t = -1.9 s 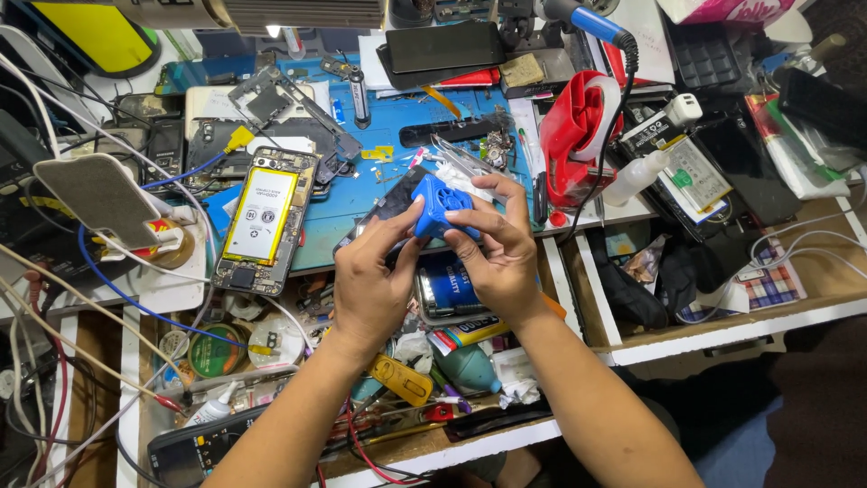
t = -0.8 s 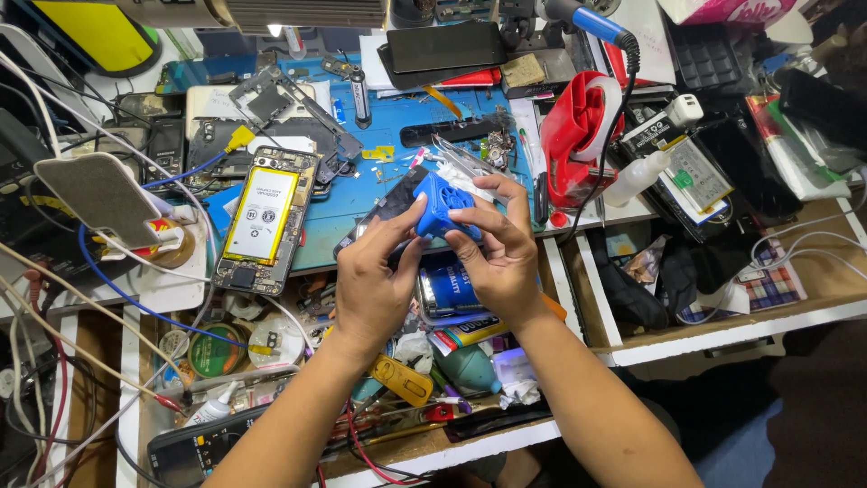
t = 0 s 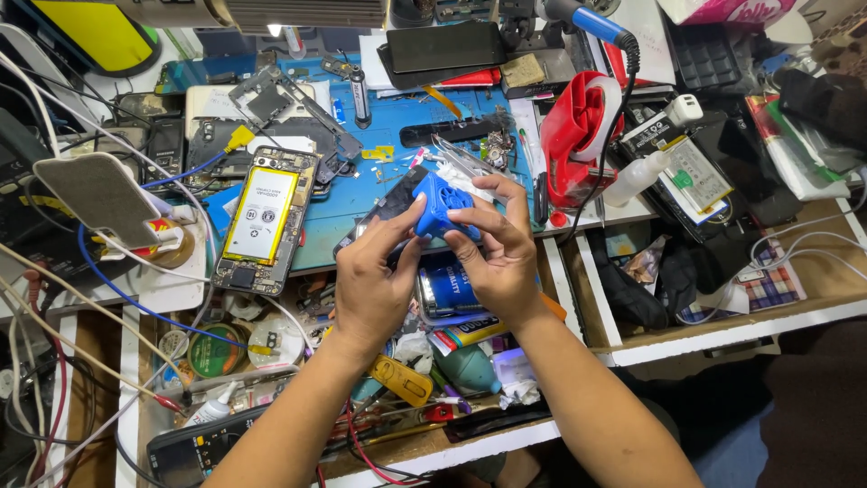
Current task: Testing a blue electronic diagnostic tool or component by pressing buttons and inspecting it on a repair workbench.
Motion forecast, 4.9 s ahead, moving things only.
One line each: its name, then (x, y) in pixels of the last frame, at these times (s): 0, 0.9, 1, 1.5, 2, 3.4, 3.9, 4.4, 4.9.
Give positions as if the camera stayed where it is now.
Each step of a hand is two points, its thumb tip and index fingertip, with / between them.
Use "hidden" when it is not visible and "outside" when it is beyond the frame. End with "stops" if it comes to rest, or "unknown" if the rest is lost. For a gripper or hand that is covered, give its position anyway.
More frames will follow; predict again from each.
blue mini fan with UV lamp: (444, 207) (443, 207) (443, 207) (679, 178) (718, 175) (705, 174) stops
tiny electronic component: hidden hidden hidden hidden (420, 229) (434, 252) (436, 251) (434, 251) (420, 232)
left hand: (420, 239)/(426, 197) (421, 239)/(425, 196) (421, 239)/(424, 196) (418, 231)/(387, 178) (414, 237)/(353, 176) (431, 258)/(368, 186) (430, 257)/(368, 186) (428, 255)/(362, 183) (414, 236)/(352, 173)
right hand: (450, 234)/(453, 216) (448, 234)/(451, 216) (448, 235)/(451, 213) (662, 209)/(723, 194) (704, 184)/(750, 153) (439, 262)/(438, 248) (438, 262)/(441, 250) (439, 260)/(443, 245) (716, 168)/(765, 132)

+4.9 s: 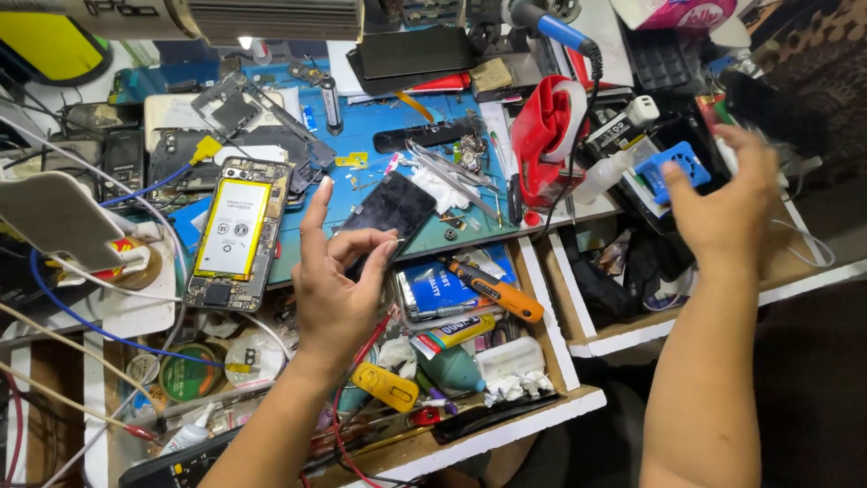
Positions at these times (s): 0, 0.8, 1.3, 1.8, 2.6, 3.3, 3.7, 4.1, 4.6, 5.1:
blue mini fan with UV lamp: (673, 172) (444, 180) (412, 218) (407, 223) (416, 217) (418, 220) (419, 222) (416, 220) (423, 210) (429, 209)
left hand: (392, 243)/(326, 183) (391, 241)/(339, 181) (383, 247)/(354, 182) (385, 253)/(374, 197) (394, 250)/(393, 200) (397, 256)/(395, 201) (402, 254)/(398, 200) (398, 254)/(391, 204) (400, 248)/(397, 193) (409, 248)/(404, 190)
right hand: (673, 165)/(714, 130) (440, 223)/(435, 208) (418, 245)/(416, 223) (409, 251)/(420, 223) (417, 243)/(431, 217) (419, 246)/(430, 215) (421, 245)/(430, 212) (423, 251)/(434, 214) (418, 242)/(432, 208) (423, 240)/(439, 207)

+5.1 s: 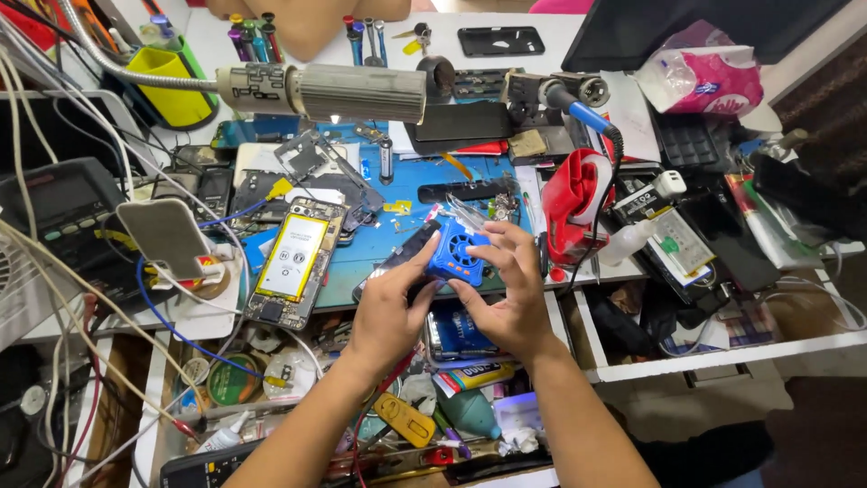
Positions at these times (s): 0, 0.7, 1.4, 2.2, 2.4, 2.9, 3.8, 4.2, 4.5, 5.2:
left hand: (438, 285)/(439, 233) (425, 291)/(429, 242) (420, 291)/(423, 238) stops

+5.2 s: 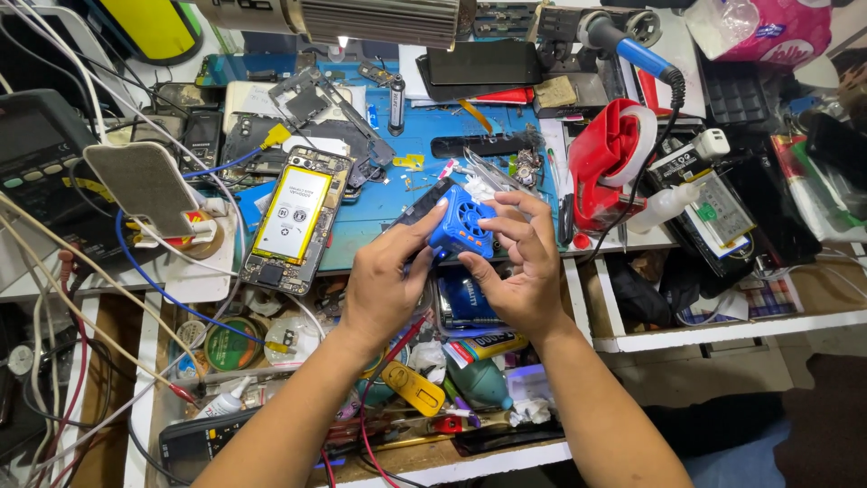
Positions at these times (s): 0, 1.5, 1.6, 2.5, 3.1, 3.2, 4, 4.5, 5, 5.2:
left hand: (431, 249)/(444, 203) (428, 247)/(440, 206) (430, 247)/(441, 205) (429, 247)/(440, 206) (429, 246)/(440, 205) (430, 246)/(441, 205) (430, 246)/(441, 204) (428, 244)/(441, 205) (425, 246)/(427, 191) (423, 247)/(416, 188)

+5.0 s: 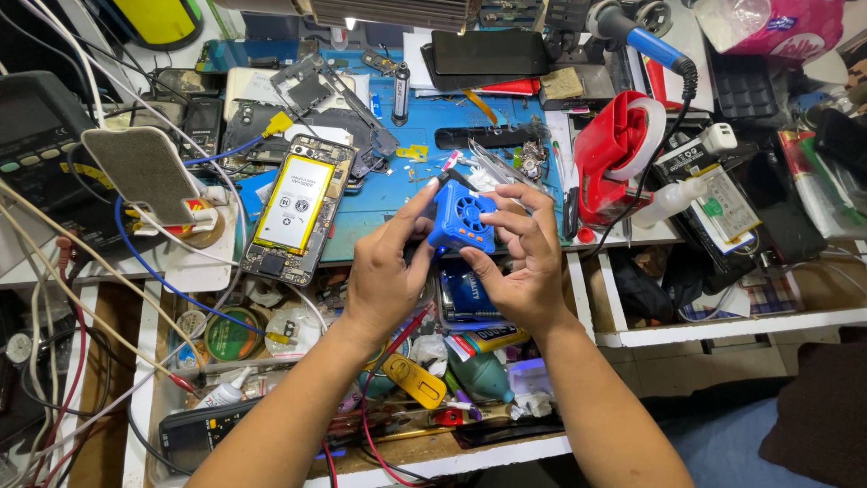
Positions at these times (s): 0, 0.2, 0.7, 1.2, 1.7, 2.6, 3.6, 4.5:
left hand: (428, 238)/(432, 182) (426, 239)/(420, 179) (432, 238)/(442, 203) (431, 237)/(443, 200) stops

